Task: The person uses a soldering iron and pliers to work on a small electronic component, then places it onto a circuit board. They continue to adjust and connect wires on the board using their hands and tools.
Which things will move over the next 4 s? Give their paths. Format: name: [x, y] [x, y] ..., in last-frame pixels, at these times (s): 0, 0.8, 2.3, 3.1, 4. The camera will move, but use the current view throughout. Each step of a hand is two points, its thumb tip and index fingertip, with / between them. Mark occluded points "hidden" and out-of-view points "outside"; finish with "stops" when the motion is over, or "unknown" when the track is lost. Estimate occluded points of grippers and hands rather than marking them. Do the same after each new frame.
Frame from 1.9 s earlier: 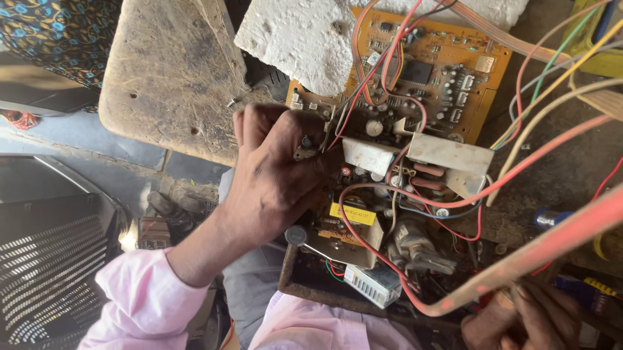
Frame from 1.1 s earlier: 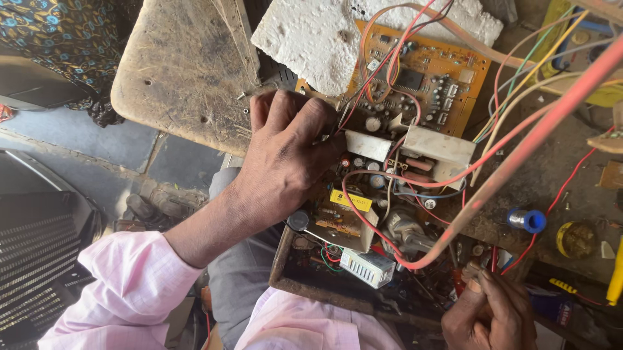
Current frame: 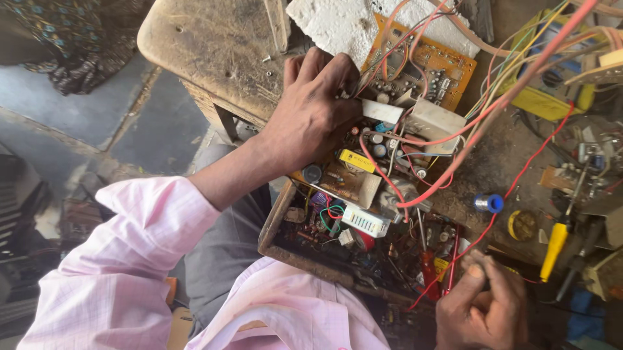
orange circuit board with heat sinks: [387, 121] [338, 117] [324, 108] [312, 105] [309, 102]
left hand: [354, 132]/[354, 118] [284, 120]/[285, 111] [305, 106]/[298, 71] [268, 113]/[258, 85] [262, 111]/[248, 86]
right hand: [481, 266]/[483, 264] [498, 177]/[507, 163] [343, 116]/[334, 104] stops

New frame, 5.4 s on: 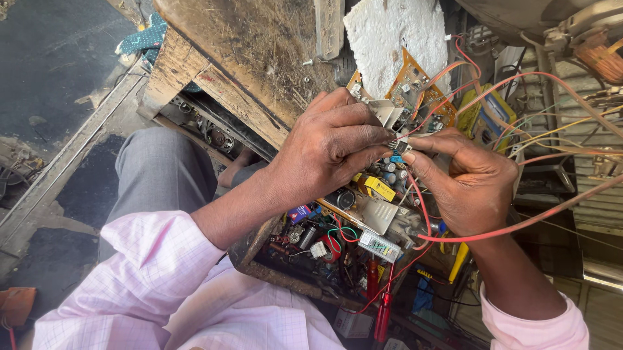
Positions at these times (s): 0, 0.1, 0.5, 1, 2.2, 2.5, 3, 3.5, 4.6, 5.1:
orange circuit board with heat sinks: [394, 156] [394, 156] [394, 156] [394, 156] [394, 156] [394, 156] [383, 149] [379, 148] [376, 144] [375, 142]
left hand: [384, 160]/[388, 138] [382, 160]/[386, 140] [380, 160]/[383, 138] [379, 161]/[383, 138] [376, 163]/[382, 143] [370, 164]/[379, 140] [351, 152]/[355, 117] [351, 146]/[343, 126] [346, 139]/[340, 124] [346, 135]/[339, 122]
right hand: [409, 156]/[414, 141] [408, 156]/[414, 141] [405, 157]/[415, 140] [405, 159]/[413, 146] [403, 158]/[404, 158] [398, 162]/[401, 159] [393, 166]/[395, 155] [394, 158]/[388, 149] [386, 149]/[384, 143] [386, 147]/[384, 145]

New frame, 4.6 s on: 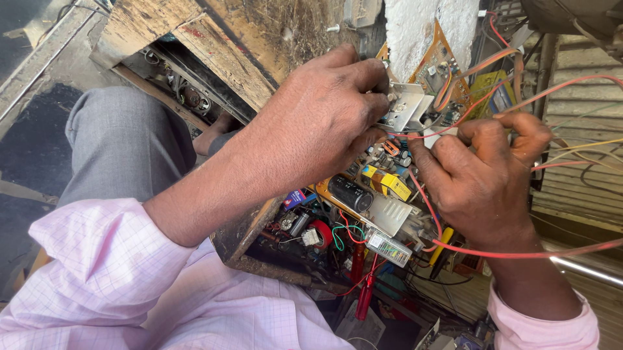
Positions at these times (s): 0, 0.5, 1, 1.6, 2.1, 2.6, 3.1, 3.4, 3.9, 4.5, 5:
orange circuit board with heat sinks: [404, 144] [403, 141] [401, 138] [401, 134] [402, 134] [401, 133] [400, 133] [400, 137] [395, 123] [404, 138] [409, 145]
left hand: [375, 137]/[370, 118] [376, 132]/[370, 116] [372, 132]/[369, 112] [374, 134]/[368, 113] [376, 136]/[367, 113] [369, 131]/[369, 107] [362, 129]/[366, 109] [369, 125]/[370, 103] [371, 125]/[369, 95] [373, 126]/[380, 96] [378, 143]/[375, 113]
right hand: [415, 150]/[414, 143] [415, 148]/[413, 145] [412, 146]/[413, 142] [412, 143]/[410, 140] [412, 145]/[411, 140] [414, 145]/[412, 139] [414, 144]/[415, 141] [419, 163]/[412, 132] [403, 129]/[392, 109] [423, 157]/[415, 129] [418, 153]/[414, 142]

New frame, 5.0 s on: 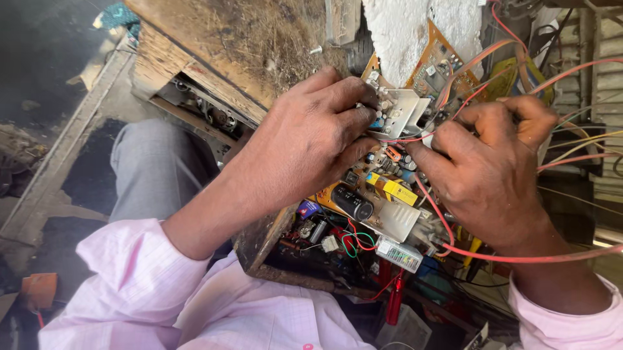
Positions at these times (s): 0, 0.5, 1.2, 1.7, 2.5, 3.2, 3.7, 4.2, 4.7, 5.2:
orange circuit board with heat sinks: [406, 149] [399, 141] [396, 137] [396, 137] [402, 143] [404, 153] [402, 149] [401, 147] stops
left hand: [373, 151]/[366, 124] [369, 145]/[358, 122] [366, 143]/[360, 118] [364, 142]/[360, 119] [371, 146]/[365, 122] stops

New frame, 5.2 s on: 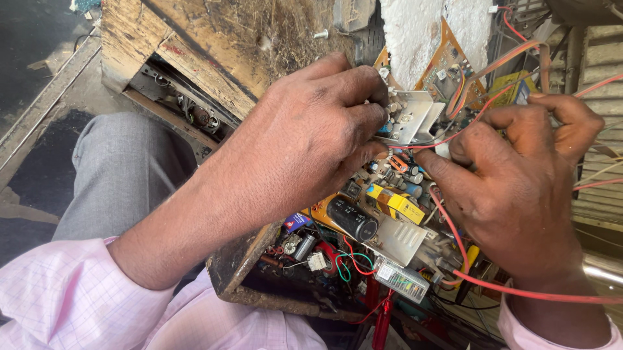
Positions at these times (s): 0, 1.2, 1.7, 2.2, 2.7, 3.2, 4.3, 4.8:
left hand: [380, 158]/[366, 134] [379, 151]/[366, 129] [379, 154]/[364, 132] [378, 157]/[364, 133] [377, 157]/[372, 126] [376, 156]/[371, 125] [378, 160]/[381, 129] [376, 160]/[378, 129]
right hand: [428, 163]/[429, 155] [428, 156]/[424, 147] [427, 164]/[420, 151] [427, 158]/[419, 147] [429, 160]/[419, 148] [431, 158]/[421, 146] [434, 163]/[420, 156] [439, 169]/[417, 155]

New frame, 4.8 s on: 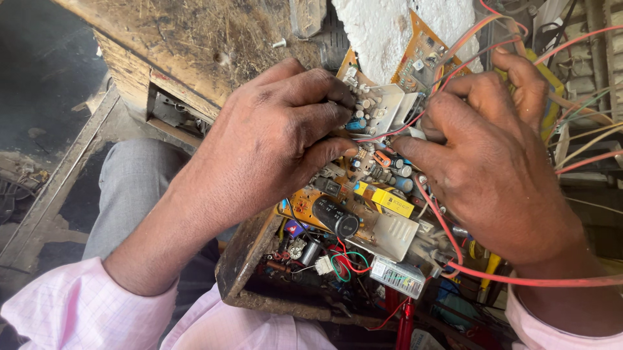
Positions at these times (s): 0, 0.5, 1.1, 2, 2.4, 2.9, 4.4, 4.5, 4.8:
orange circuit board with heat sinks: [396, 154] [391, 151] [392, 150] [394, 150] [397, 153] [399, 160] [388, 127] stops
left hand: [347, 156]/[344, 125] [344, 154]/[334, 126] [343, 153]/[339, 124] [344, 152]/[347, 119] [360, 193]/[341, 110] [315, 248]/[305, 175] [287, 218]/[276, 146] [282, 215]/[274, 144] [278, 197]/[276, 145]
right hand: [422, 158]/[397, 147] [416, 159]/[392, 142] [419, 153]/[398, 140] [418, 158]/[398, 142] [423, 159]/[398, 142] [427, 166]/[404, 148] [421, 143]/[394, 111] [419, 140]/[392, 111] [414, 140]/[393, 113]

